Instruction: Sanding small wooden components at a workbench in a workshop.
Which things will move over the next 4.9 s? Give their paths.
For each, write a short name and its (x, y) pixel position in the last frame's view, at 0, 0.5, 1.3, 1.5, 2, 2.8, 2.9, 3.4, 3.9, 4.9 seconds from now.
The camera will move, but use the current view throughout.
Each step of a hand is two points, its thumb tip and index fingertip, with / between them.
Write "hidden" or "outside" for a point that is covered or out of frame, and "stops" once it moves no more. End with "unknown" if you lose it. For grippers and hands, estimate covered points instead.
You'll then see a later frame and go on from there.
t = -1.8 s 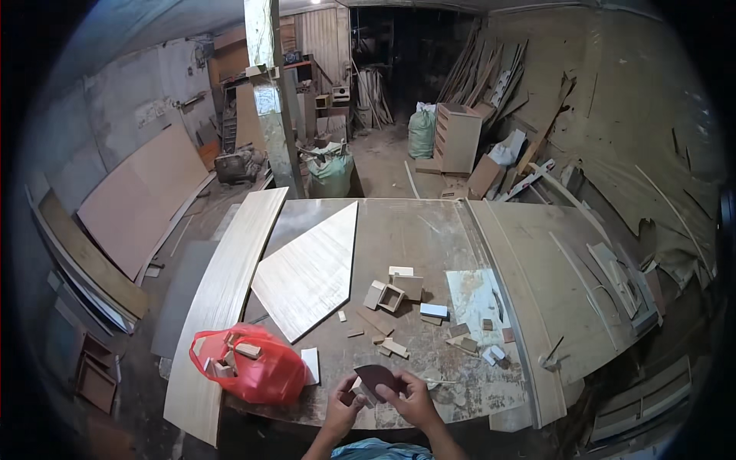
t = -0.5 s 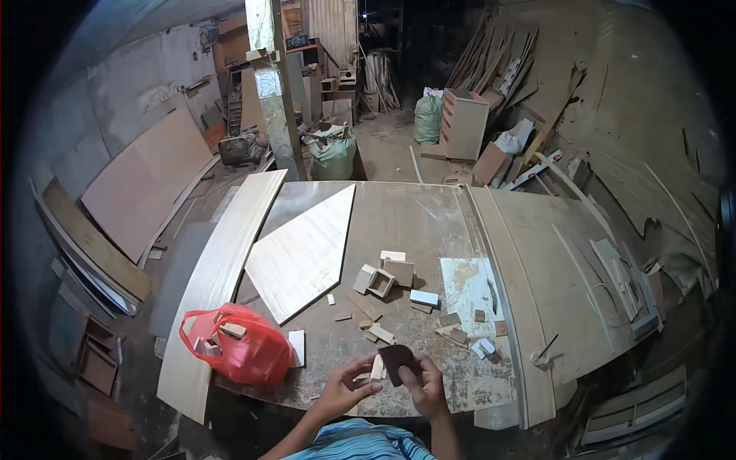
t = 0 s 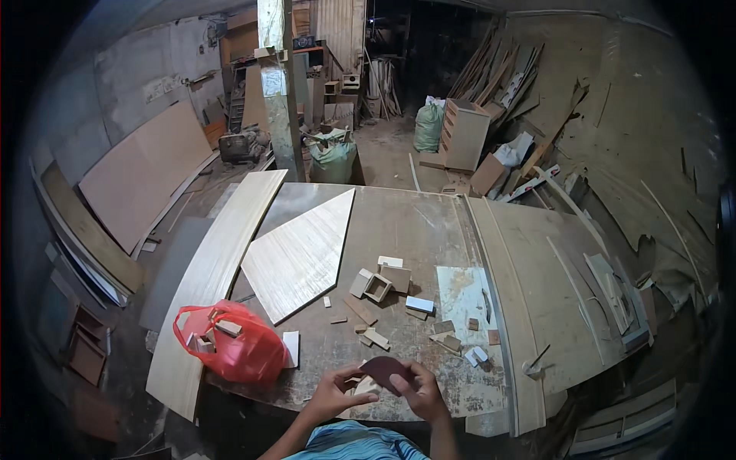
small pale wooden block: (366, 385) (366, 384) (344, 397) (335, 396) (275, 391) (236, 389) (235, 391) (227, 387) (221, 388) (219, 383)
dark red sandpaper piece: (385, 373) (394, 372) (367, 379) (354, 388) (316, 370) (261, 376) (254, 380) (250, 377) (230, 382) (235, 370)
left hand: (375, 398)/(373, 369) (374, 399)/(373, 371) (354, 409)/(351, 384) (346, 407)/(342, 377) (281, 405)/(282, 378) (221, 370)/(249, 384) (219, 367)/(245, 386) (212, 370)/(234, 385) (210, 370)/(225, 374) (198, 364)/(218, 365)
right hand: (395, 375)/(394, 369) (398, 376)/(399, 372) (370, 390)/(376, 381) (359, 392)/(363, 383) (315, 378)/(325, 373) (261, 386)/(270, 382) (251, 389)/(262, 384) (248, 384)/(257, 384) (234, 383)/(243, 384) (233, 379)/(243, 379)

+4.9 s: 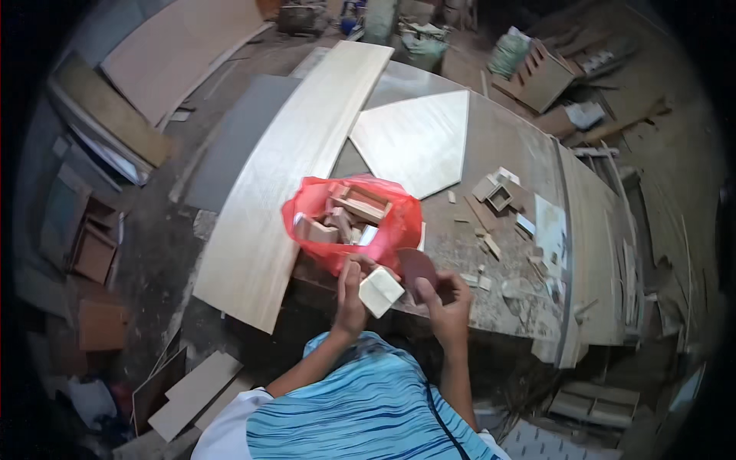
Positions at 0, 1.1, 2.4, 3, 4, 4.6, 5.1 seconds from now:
small pale wooden block: (381, 291) (381, 322) (387, 316) (380, 313) (385, 300) (398, 306) (427, 299)
dark red sandpaper piece: (417, 273) (410, 309) (404, 293) (404, 296) (411, 287) (425, 284) (444, 293)
left hand: (352, 265)/(374, 265) (376, 271)/(387, 294) (363, 280)/(400, 297) (345, 279)/(385, 298) (364, 267)/(401, 274) (384, 262)/(402, 292) (425, 267)/(443, 285)
right hand: (419, 285)/(426, 284) (423, 312)/(433, 306) (403, 303)/(412, 310) (396, 309)/(409, 290) (408, 297)/(416, 282) (425, 298)/(431, 284) (459, 298)/(463, 285)

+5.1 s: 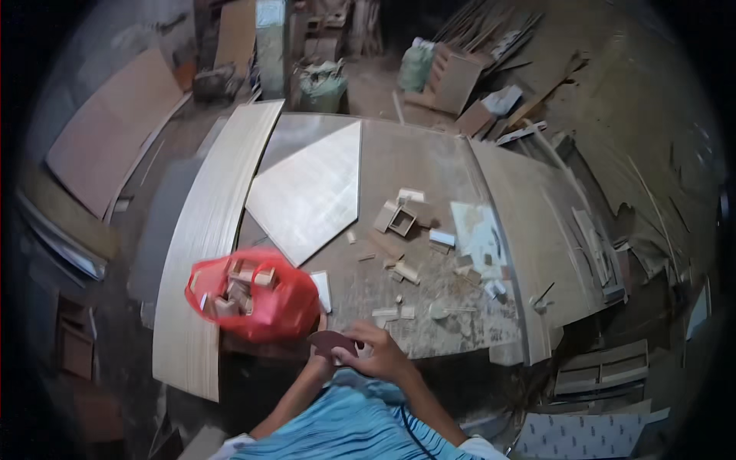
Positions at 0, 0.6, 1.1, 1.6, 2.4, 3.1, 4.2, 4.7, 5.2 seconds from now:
small pale wooden block: (338, 348) (372, 333) (374, 337) (386, 338) (405, 338) (397, 345) (292, 360) (259, 359) (249, 366)
dark red sandpaper piece: (332, 344) (402, 318) (404, 314) (407, 322) (431, 329) (429, 309) (312, 343) (280, 340) (262, 352)
left hand: (327, 317)/(354, 330) (352, 306)/(379, 321) (353, 311)/(379, 327) (362, 307)/(386, 315) (397, 299)/(418, 324) (387, 325)/(406, 336) (302, 370)/(290, 356) (264, 371)/(253, 361) (257, 380)/(251, 361)
right hand: (349, 345)/(354, 332) (403, 325)/(408, 317) (401, 326)/(408, 317) (413, 328)/(415, 319) (436, 336)/(432, 323) (431, 320)/(430, 311) (318, 345)/(323, 338) (279, 346)/(288, 341) (264, 354)/(272, 349)

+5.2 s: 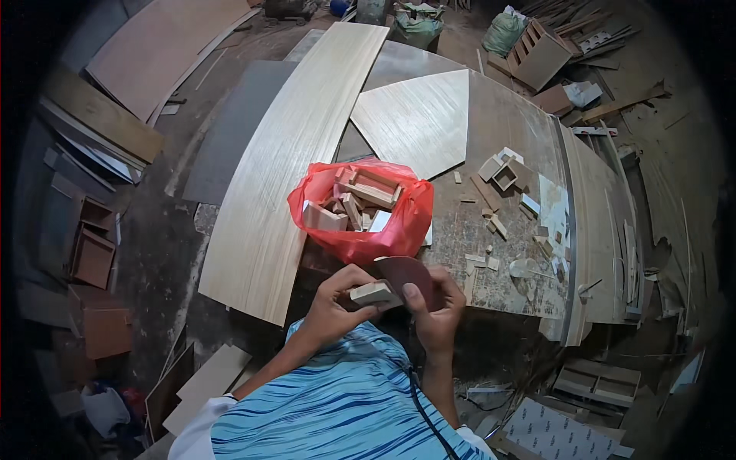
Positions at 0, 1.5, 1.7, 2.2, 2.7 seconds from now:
small pale wooden block: (374, 294) (377, 306) (383, 307) (380, 302) (396, 313)
dark red sandpaper piece: (406, 279) (398, 287) (414, 289) (407, 290) (415, 307)
left hand: (380, 311)/(379, 289) (379, 321)/(378, 302) (380, 322)/(380, 303) (388, 317)/(383, 282) (401, 337)/(399, 291)
right hand: (411, 282)/(418, 277) (406, 291)/(416, 287) (413, 292)/(422, 287) (408, 295)/(416, 288) (415, 312)/(420, 304)

